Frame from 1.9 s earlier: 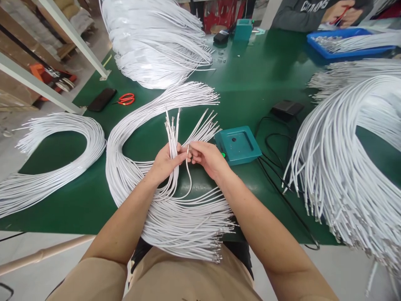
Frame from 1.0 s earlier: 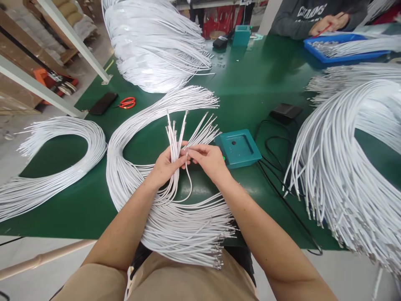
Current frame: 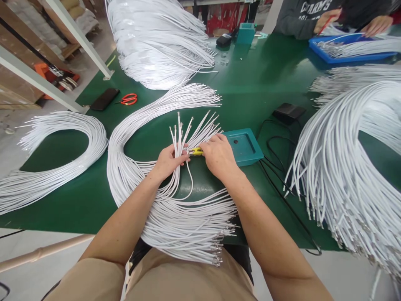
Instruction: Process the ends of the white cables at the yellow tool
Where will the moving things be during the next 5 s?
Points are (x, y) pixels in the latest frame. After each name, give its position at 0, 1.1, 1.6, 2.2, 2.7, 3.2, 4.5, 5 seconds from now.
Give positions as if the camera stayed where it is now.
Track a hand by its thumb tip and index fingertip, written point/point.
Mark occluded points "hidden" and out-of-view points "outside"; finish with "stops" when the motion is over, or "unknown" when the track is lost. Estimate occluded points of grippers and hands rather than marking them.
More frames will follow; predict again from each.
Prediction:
left hand: (191, 156)/(188, 147) (186, 153)/(182, 140) (190, 157)/(186, 150) (192, 155)/(181, 153) (196, 158)/(184, 156) (192, 155)/(183, 152) (192, 155)/(189, 146) (194, 156)/(190, 148)
right hand: (204, 150)/(202, 152) (178, 185)/(180, 187) (191, 150)/(191, 156) (190, 147)/(189, 150) (190, 142)/(191, 153) (192, 143)/(191, 149) (204, 150)/(202, 151) (207, 144)/(206, 141)

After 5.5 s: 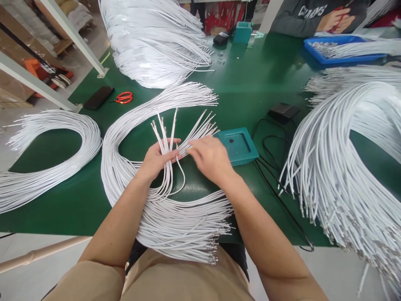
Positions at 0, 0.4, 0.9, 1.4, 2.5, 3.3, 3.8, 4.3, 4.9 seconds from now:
small bunch of white cables: (167, 153) (169, 155) (176, 158) (172, 154) (171, 154) (173, 155) stops
left hand: (180, 151)/(178, 142) (179, 147)/(178, 144) (190, 161)/(180, 159) (187, 155)/(176, 154) (187, 155)/(184, 141) (187, 156)/(188, 143) (187, 156)/(188, 145) (187, 155)/(185, 145) (187, 157)/(185, 148)
right hand: (192, 150)/(191, 148) (174, 194)/(182, 198) (189, 144)/(191, 150) (186, 147)/(186, 150) (185, 146)/(184, 148) (191, 147)/(189, 150) (190, 147)/(188, 151) (196, 148)/(194, 147) (201, 149)/(199, 152)

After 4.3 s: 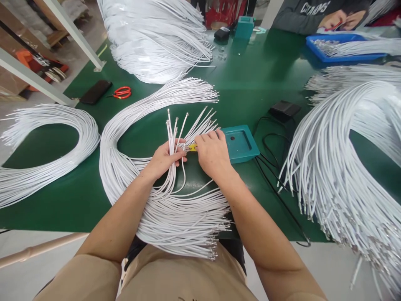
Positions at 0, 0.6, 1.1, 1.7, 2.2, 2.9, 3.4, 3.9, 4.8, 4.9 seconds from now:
small bunch of white cables: (172, 152) (174, 153) (173, 152) (172, 153) (179, 158) (172, 152) (174, 153) (171, 152) (175, 153) (175, 153)
left hand: (188, 152)/(185, 142) (188, 154)/(185, 145) (188, 153)/(184, 144) (185, 150)/(184, 149) (191, 162)/(183, 157) (188, 152)/(177, 151) (191, 155)/(178, 153) (187, 152)/(182, 142) stops
right hand: (197, 145)/(195, 144) (202, 146)/(199, 149) (213, 135)/(215, 123) (178, 187)/(177, 189) (199, 132)/(200, 139) (186, 141)/(186, 145) (189, 135)/(189, 148) (187, 140)/(187, 147) (204, 145)/(200, 146) (204, 146)/(200, 146)

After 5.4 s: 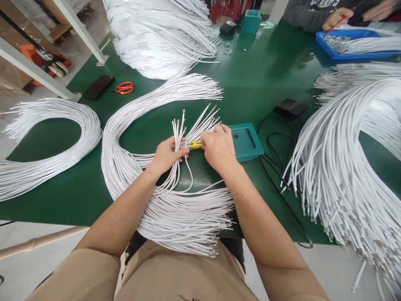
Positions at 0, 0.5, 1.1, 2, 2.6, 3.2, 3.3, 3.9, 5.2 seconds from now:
left hand: (191, 151)/(186, 142) (191, 152)/(187, 143) (186, 148)/(184, 136) (193, 152)/(191, 146) (190, 149)/(177, 147) stops
right hand: (208, 141)/(202, 143) (217, 135)/(218, 125) (174, 174)/(177, 177) (190, 141)/(193, 142) (195, 132)/(194, 133) (187, 141)/(190, 144) (190, 138)/(190, 144) (193, 141)/(187, 136) (196, 131)/(190, 135)

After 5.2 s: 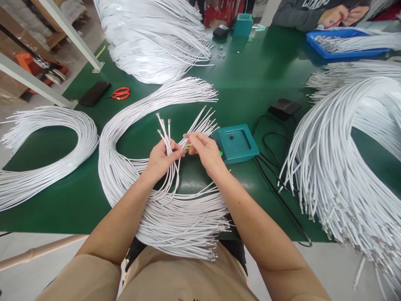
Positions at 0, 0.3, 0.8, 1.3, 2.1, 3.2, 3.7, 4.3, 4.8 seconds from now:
left hand: (185, 151)/(174, 149) (185, 152)/(173, 149) (185, 152)/(174, 149) (186, 152)/(181, 143) (187, 154)/(184, 143) (181, 151)/(177, 138) (181, 156)/(179, 144) (181, 147)/(179, 145) (187, 156)/(178, 149)
right hand: (190, 135)/(185, 138) (189, 138)/(187, 142) (189, 143)/(187, 146) (188, 144)/(186, 150) (203, 145)/(198, 145) (176, 159)/(177, 161) (178, 174)/(177, 170) (181, 186)/(185, 186) (182, 147)/(185, 150)

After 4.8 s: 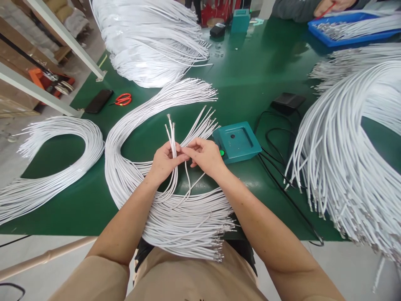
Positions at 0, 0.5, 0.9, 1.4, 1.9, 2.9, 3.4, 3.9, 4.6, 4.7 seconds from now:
left hand: (189, 157)/(179, 151) (188, 155)/(177, 153) (188, 157)/(177, 154) (186, 153)/(186, 141) (187, 152)/(185, 144) (188, 154)/(185, 147) (181, 151)/(180, 143) (182, 150)/(181, 140) (192, 159)/(183, 158) (189, 155)/(181, 154)
right hand: (183, 148)/(185, 151) (186, 145)/(189, 150) (184, 142)/(191, 154) (187, 147)/(186, 150) (201, 146)/(199, 146) (214, 134)/(213, 125) (176, 164)/(178, 164) (179, 188)/(179, 191) (187, 142)/(192, 148) (182, 146)/(186, 151)

